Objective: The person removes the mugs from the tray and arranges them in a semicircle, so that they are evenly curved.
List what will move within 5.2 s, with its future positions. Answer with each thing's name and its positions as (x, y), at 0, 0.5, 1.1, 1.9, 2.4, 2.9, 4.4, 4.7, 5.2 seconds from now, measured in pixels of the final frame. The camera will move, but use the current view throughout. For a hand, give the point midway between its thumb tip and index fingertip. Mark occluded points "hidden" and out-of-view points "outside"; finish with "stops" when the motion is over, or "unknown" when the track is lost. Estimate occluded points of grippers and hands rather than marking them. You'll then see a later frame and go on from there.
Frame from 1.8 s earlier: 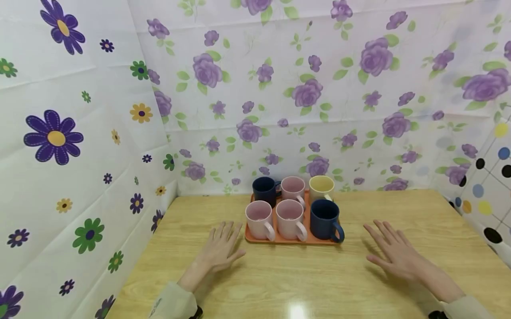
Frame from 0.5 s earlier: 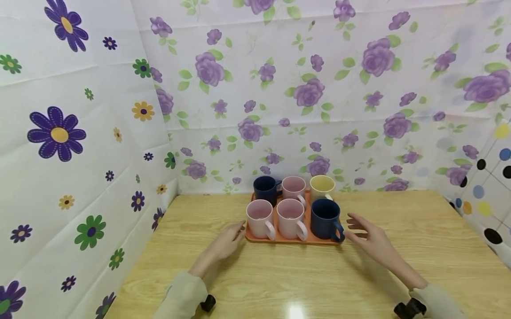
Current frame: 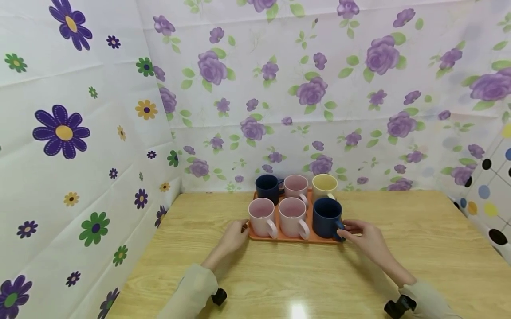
dark blue mug: (327, 217) (327, 218) (327, 219) (329, 216) (330, 219) (325, 222) (277, 264) (267, 276) (251, 292)
right hand: (335, 224) (332, 225) (334, 226) (339, 224) (344, 223) (340, 226) (293, 263) (283, 274) (269, 289)

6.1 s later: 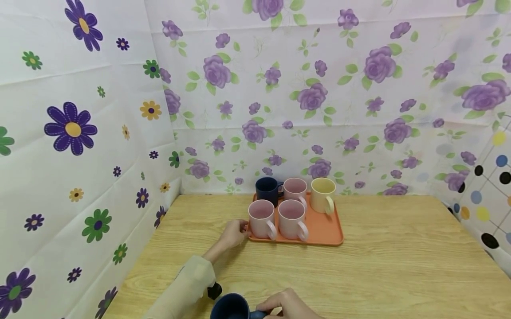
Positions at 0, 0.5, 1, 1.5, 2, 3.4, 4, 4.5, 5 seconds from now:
right hand: (254, 310) (255, 310) (261, 295) (274, 261) (290, 240) (296, 230) (299, 229) (303, 226) (305, 229)

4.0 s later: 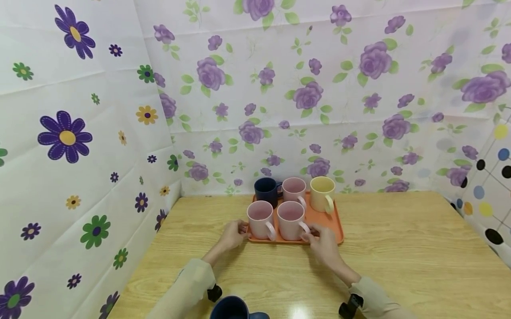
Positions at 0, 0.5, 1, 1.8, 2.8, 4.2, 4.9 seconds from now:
pink mug: (291, 221) (293, 221) (290, 224) (288, 228) (271, 251) (254, 274) (252, 274)
right hand: (298, 229) (302, 226) (303, 229) (303, 233) (287, 253) (270, 282) (269, 276)

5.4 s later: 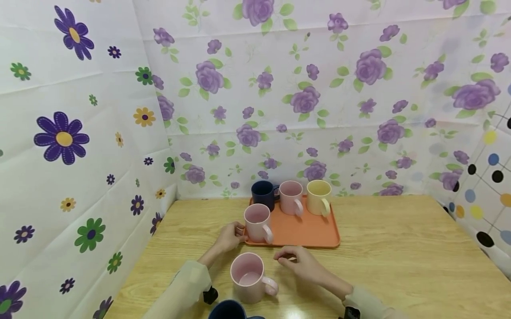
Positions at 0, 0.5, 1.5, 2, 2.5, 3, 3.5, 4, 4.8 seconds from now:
pink mug: (258, 222) (258, 222) (258, 222) (259, 223) (260, 227) (267, 233) (270, 243) (273, 250) (276, 254)
right hand: (273, 256) (272, 236) (262, 232) (265, 234) (270, 233) (278, 240) (284, 252) (286, 259) (288, 268)

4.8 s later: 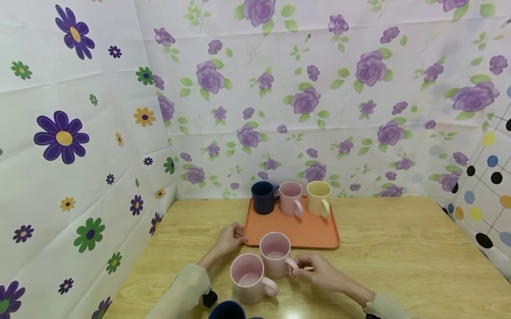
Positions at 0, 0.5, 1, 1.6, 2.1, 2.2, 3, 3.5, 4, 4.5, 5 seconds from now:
yellow mug: (318, 198) (318, 198) (318, 198) (318, 198) (318, 198) (318, 198) (319, 198) (319, 202) (320, 206) (321, 209) (317, 217)
right hand: (288, 269) (296, 254) (305, 234) (319, 215) (324, 209) (323, 208) (319, 208) (321, 211) (324, 213) (328, 217) (327, 223)

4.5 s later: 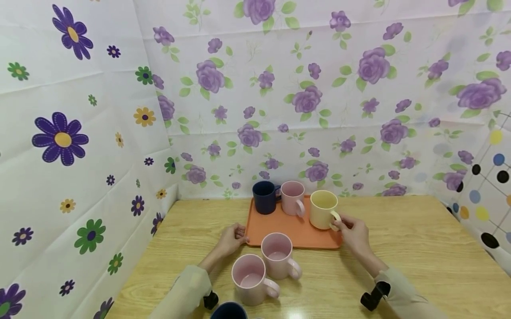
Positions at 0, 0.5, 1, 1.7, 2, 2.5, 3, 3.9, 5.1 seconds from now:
yellow mug: (323, 209) (319, 217) (316, 227) (315, 244) (314, 249) (312, 254) stops
pink mug: (292, 198) (292, 198) (292, 198) (292, 198) (292, 198) (292, 198) (292, 198) (292, 198) (300, 206)
right hand: (330, 217) (329, 223) (329, 234) (330, 250) (330, 255) (327, 260) (327, 265) (312, 219) (305, 212)

